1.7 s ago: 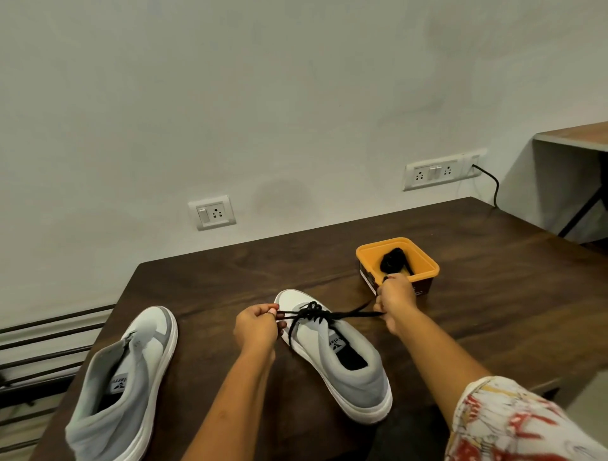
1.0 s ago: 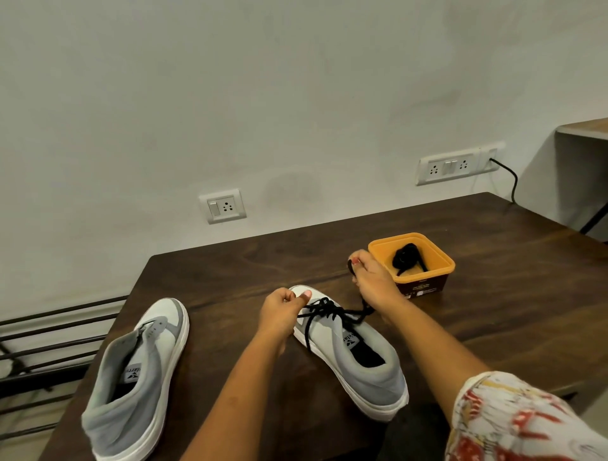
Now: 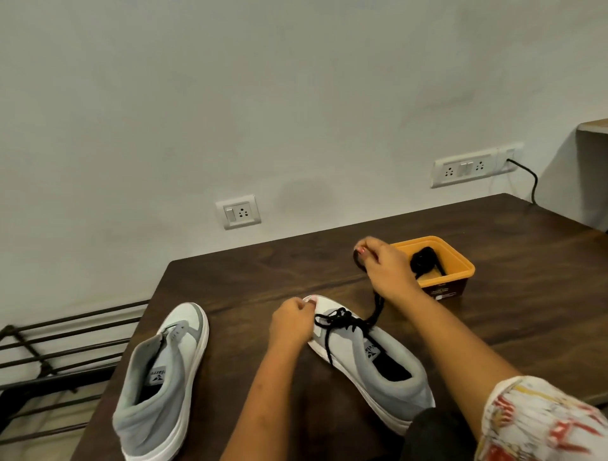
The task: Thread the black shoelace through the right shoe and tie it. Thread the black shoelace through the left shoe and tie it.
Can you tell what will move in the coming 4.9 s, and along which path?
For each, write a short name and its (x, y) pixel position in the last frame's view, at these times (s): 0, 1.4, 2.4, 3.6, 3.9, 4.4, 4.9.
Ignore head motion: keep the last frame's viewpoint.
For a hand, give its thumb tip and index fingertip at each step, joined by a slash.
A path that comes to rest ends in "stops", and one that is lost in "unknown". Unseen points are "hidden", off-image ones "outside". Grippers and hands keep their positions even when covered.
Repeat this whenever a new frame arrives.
grey and white sneaker: (372, 363) (328, 328) (324, 327) (324, 327) (324, 327) (320, 326) (361, 318)
grey and white sneaker: (163, 382) (163, 382) (163, 382) (163, 382) (163, 382) (173, 375) (270, 344)
black shoelace: (344, 319) (320, 287) (321, 284) (321, 284) (321, 284) (321, 284) (356, 275)
black shoelace: (425, 260) (425, 260) (426, 255) (268, 271) (254, 323) (296, 353) (339, 350)
left hand: (313, 294)/(312, 318) (309, 302)/(310, 286) (386, 269)/(398, 258) (245, 285)/(250, 259) (187, 330)/(194, 318) (197, 358)/(198, 338) (288, 331)/(287, 304)
right hand: (363, 249)/(350, 248) (326, 303)/(323, 283) (413, 277)/(422, 266) (291, 253)/(274, 236) (274, 297)/(262, 306) (301, 323)/(315, 313) (360, 310)/(361, 305)

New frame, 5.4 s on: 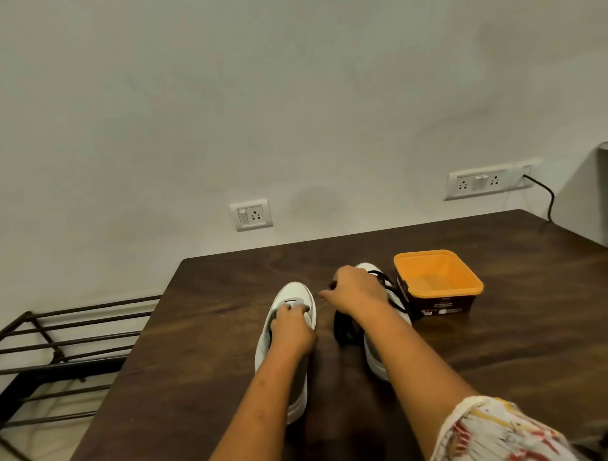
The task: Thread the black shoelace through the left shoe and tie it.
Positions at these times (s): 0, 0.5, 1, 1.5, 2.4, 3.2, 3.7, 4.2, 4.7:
black shoelace: (346, 325) (246, 286) (270, 327) (249, 319) (318, 325) (320, 351) (321, 357) (330, 365) (361, 378)
left hand: (307, 330)/(306, 302) (184, 291)/(191, 276) (270, 296)/(275, 277) (230, 286)/(236, 286) (236, 295)/(254, 284) (263, 251)/(301, 268) (236, 261)/(267, 256) (295, 269)/(321, 282) (362, 357)/(365, 353)
right hand: (321, 291)/(333, 288) (311, 286)/(302, 273) (272, 315)/(260, 271) (337, 282)/(330, 280) (310, 297)/(301, 292) (288, 291)/(282, 293) (328, 320)/(322, 322) (318, 248)/(301, 250) (334, 290)/(334, 295)

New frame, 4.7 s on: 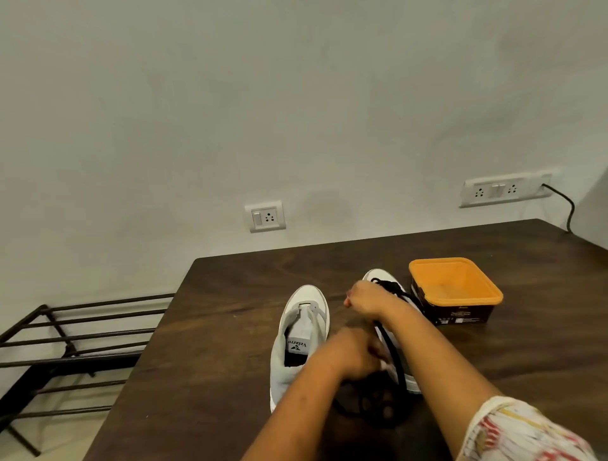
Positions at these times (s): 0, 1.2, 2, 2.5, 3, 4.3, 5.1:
grey and white sneaker: (298, 352) (307, 374) (305, 374) (307, 372) (307, 372) (310, 378) (306, 383)
black shoelace: (378, 385) (354, 383) (351, 385) (350, 383) (352, 381) (354, 379) (282, 321)
left hand: (379, 363)/(381, 359) (323, 344)/(331, 334) (316, 329)/(329, 333) (316, 333)/(333, 331) (319, 326)/(315, 322) (298, 319)/(299, 320) (196, 303)/(194, 301)
right hand: (350, 294)/(349, 299) (329, 324)/(334, 312) (328, 321)/(333, 315) (333, 323)/(316, 320) (325, 323)/(314, 319) (303, 319)/(303, 329) (309, 330)/(302, 328)

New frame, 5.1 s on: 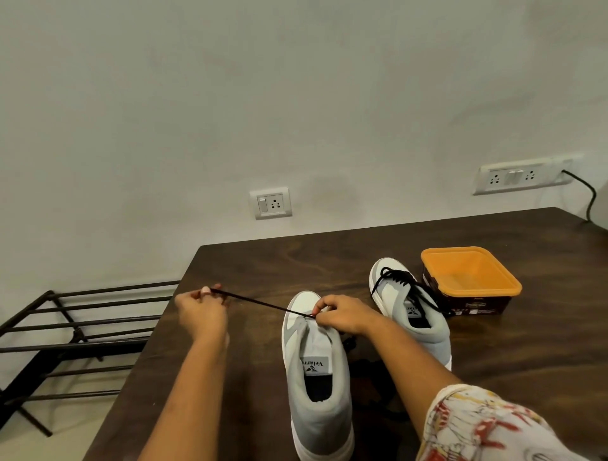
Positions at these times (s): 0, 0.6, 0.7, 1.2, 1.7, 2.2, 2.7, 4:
black shoelace: (290, 311) (348, 343) (349, 344) (284, 301) (301, 320) (312, 310) (257, 293) (296, 304)
left hand: (202, 291)/(200, 289) (313, 316)/(311, 316) (313, 311)/(312, 313) (220, 275)/(227, 277) (293, 298)/(294, 300) (311, 307)/(309, 304) (219, 275)/(221, 272) (261, 263)/(268, 266)
right hand: (318, 320)/(311, 318) (320, 316)/(311, 317) (318, 316)/(311, 317) (319, 312)/(311, 314) (318, 313)/(310, 317) (318, 312)/(310, 313) (319, 309)/(309, 312) (348, 293)/(339, 287)

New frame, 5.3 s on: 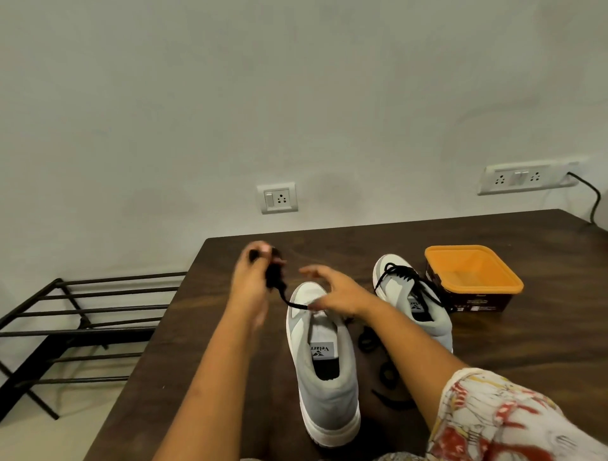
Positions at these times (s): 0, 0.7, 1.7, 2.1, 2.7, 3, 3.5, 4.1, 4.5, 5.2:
grey and white sneaker: (323, 362) (323, 362) (323, 362) (323, 362) (325, 359) (325, 357) (322, 358) (321, 357) (323, 359) (308, 362)
black shoelace: (281, 285) (343, 311) (383, 315) (346, 301) (365, 335) (335, 320) (329, 316) (404, 312) (356, 338) (336, 354)
left hand: (266, 247)/(273, 248) (292, 266)/(300, 269) (391, 317)/(415, 295) (303, 297)/(304, 271) (317, 306)/(306, 297) (313, 307)/(311, 306) (313, 314)/(324, 316) (403, 330)/(422, 324) (313, 329)/(305, 316) (286, 327)/(304, 314)
right hand: (311, 308)/(296, 276) (355, 284)/(339, 250) (360, 247)/(352, 258) (363, 236)/(358, 252) (326, 305)/(313, 304) (325, 305)/(315, 294) (326, 309)/(315, 287) (396, 248)/(388, 232) (331, 273)/(325, 268) (309, 307)/(312, 311)

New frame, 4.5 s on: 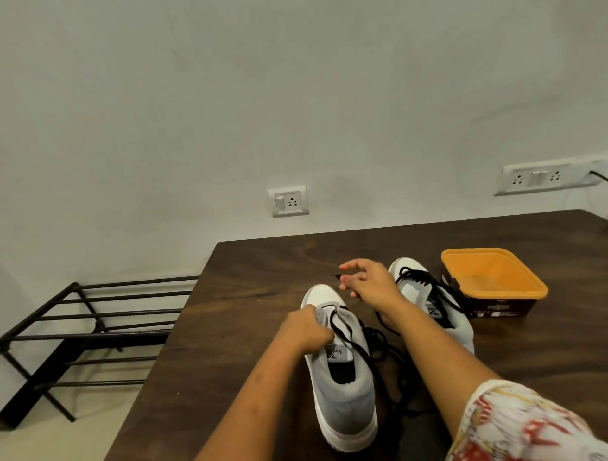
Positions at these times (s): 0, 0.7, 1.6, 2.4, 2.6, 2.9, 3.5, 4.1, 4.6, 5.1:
grey and white sneaker: (339, 366) (324, 370) (325, 371) (332, 370) stops
black shoelace: (372, 344) (352, 361) (346, 365) (348, 356) (347, 353) (331, 323) (334, 330) (340, 340) (273, 290) (258, 310)
left hand: (328, 335)/(319, 322) (300, 333)/(319, 320) (307, 335)/(325, 318) (320, 311)/(322, 313) (307, 305)/(310, 309) (270, 294)/(277, 285) (304, 296)/(311, 301) (322, 307)/(314, 313) (239, 270)/(249, 267) (182, 283)/(200, 283)
right hand: (345, 277)/(339, 273) (323, 312)/(326, 317) (324, 313)/(326, 323) (336, 310)/(327, 311) (339, 310)/(327, 311) (335, 315)/(327, 312) (331, 315)/(328, 311) (332, 312)/(330, 308) (330, 320)/(328, 313) (329, 316)/(332, 316)

